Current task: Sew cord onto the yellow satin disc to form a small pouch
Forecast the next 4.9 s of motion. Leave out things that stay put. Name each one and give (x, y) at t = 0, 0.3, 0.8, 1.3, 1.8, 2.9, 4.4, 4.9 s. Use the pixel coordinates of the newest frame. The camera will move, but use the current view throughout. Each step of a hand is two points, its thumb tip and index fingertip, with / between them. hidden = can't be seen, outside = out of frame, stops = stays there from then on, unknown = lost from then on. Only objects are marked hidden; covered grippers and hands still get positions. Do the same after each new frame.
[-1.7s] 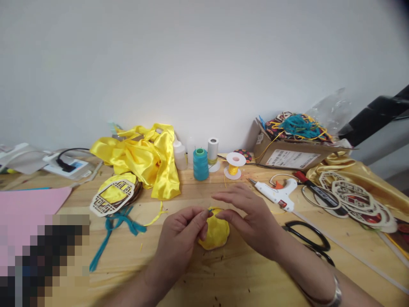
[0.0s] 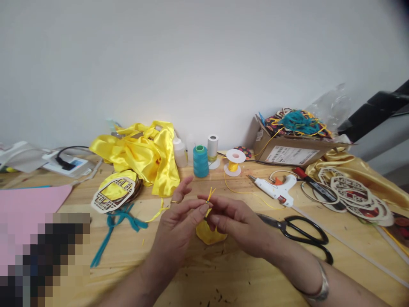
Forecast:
yellow cord with teal tassel: (208, 206) (206, 210) (195, 209) (188, 214) (189, 213) (188, 204) (211, 214) (207, 224)
black scissors: (295, 232) (295, 232) (295, 232) (295, 232) (293, 238) (259, 255) (217, 266) (216, 277)
left hand: (205, 206)/(210, 204) (202, 201)/(205, 200) (195, 195)/(194, 200) (191, 192)/(186, 201) (191, 192)/(187, 199) (193, 197)/(193, 205) (221, 216)/(221, 226) (211, 208)/(213, 210)
right hand: (212, 218)/(197, 205) (206, 223)/(208, 239) (200, 241)/(211, 261) (252, 269)/(256, 282) (308, 246)/(295, 234) (242, 263)/(257, 250) (226, 239)/(221, 249) (223, 255)/(216, 263)

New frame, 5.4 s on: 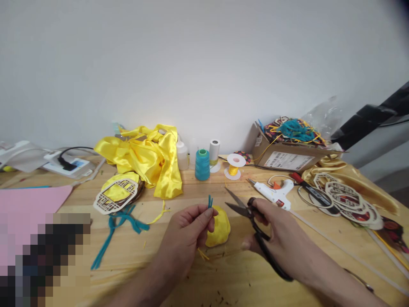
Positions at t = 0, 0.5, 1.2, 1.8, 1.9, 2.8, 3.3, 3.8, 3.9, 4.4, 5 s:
yellow cord with teal tassel: (208, 222) (211, 221) (209, 217) (214, 223) (214, 223) (217, 228) (211, 224) (189, 212) (186, 210) (181, 207) (180, 210)
black scissors: (259, 229) (251, 235) (252, 239) (248, 239) (249, 240) (255, 246) (301, 243) (310, 241) (314, 242) stops
left hand: (216, 210)/(217, 219) (220, 214)/(223, 216) (214, 209)/(218, 216) (220, 218)/(227, 228) (220, 219)/(227, 229) (226, 225)/(233, 238) (217, 212)/(221, 223) (184, 189)/(200, 197) (177, 188)/(196, 196) (172, 189)/(191, 193) (170, 190)/(187, 193)
right hand: (245, 236)/(254, 225) (235, 247)/(250, 235) (235, 247)/(252, 243) (232, 244)/(252, 245) (232, 243)/(252, 245) (238, 249)/(259, 255) (284, 244)/(301, 248) (312, 237)/(313, 244) (295, 227)/(298, 237) (211, 202)/(216, 201) (238, 201)/(233, 207)

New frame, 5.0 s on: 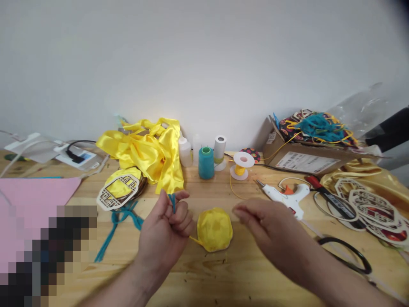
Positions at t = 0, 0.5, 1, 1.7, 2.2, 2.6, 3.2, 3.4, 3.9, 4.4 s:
yellow cord with teal tassel: (177, 214) (181, 212) (189, 216) (215, 229) (208, 225) (202, 222) (193, 217) (197, 229) (206, 230) (205, 230)
yellow satin disc: (215, 230) (215, 230) (215, 230) (215, 230) (215, 230) (217, 219) (216, 216) stops
left hand: (168, 191)/(185, 197) (165, 191)/(181, 194) (173, 194)/(188, 196) (223, 235)/(232, 231) (195, 214)/(193, 220) unknown
right hand: (242, 209)/(236, 213) (217, 228)/(218, 241) (207, 235)/(206, 248) (231, 229)/(230, 238) (243, 212)/(232, 205) (243, 212)/(233, 205) (227, 222)/(222, 225) (228, 220)/(218, 212) (222, 224)/(218, 229) (223, 222)/(223, 229)

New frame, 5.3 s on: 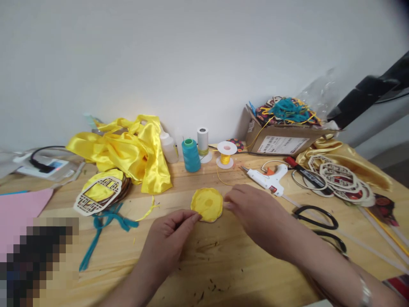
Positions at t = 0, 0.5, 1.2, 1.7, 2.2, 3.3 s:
yellow cord with teal tassel: (190, 220) (195, 222) (233, 236) (241, 242) (244, 243) (176, 209)
black scissors: (307, 224) (304, 232) (279, 266) (282, 268) (294, 275) (309, 231)
left hand: (200, 215)/(206, 214) (206, 217)/(208, 215) (239, 231)/(243, 233) (247, 240)/(253, 237) (250, 239)/(253, 241) (178, 200)/(183, 199)
right hand: (237, 207)/(233, 214) (320, 240)/(301, 223) (283, 299)/(286, 285) (274, 292)/(286, 289) (279, 281)/(285, 293) (253, 242)/(231, 228)

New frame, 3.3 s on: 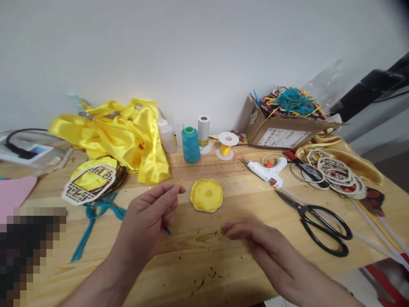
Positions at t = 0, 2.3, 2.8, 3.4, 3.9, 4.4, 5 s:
yellow cord with teal tassel: (176, 198) hidden hidden (175, 196) (181, 195) (180, 196) (185, 199)
black scissors: (311, 220) (308, 215) (337, 204) (309, 185) stops
right hand: (254, 231)/(232, 217) (319, 223)/(309, 213) (357, 222)/(343, 207) (289, 184)/(285, 188) (211, 209)/(207, 207) (216, 212)/(211, 180) (214, 210)/(211, 205)

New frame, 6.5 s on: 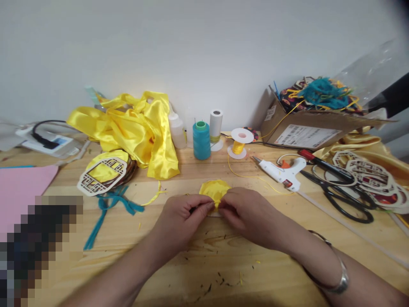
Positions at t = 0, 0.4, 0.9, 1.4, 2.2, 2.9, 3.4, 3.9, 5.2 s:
white hot glue gun: (281, 172) (281, 172) (281, 172) (281, 172) (280, 172) (307, 155) outside (264, 228) (263, 231)
left hand: (213, 204)/(222, 207) (212, 206)/(220, 207) (210, 207)/(217, 210) (209, 209)/(214, 214) stops
right hand: (225, 208)/(226, 215) (225, 206)/(225, 213) (226, 206)/(224, 213) (226, 207)/(224, 212) (292, 172)/(278, 167) (318, 164)/(302, 157) (404, 126)/(355, 116) (261, 254)/(263, 233) (254, 247)/(269, 231)

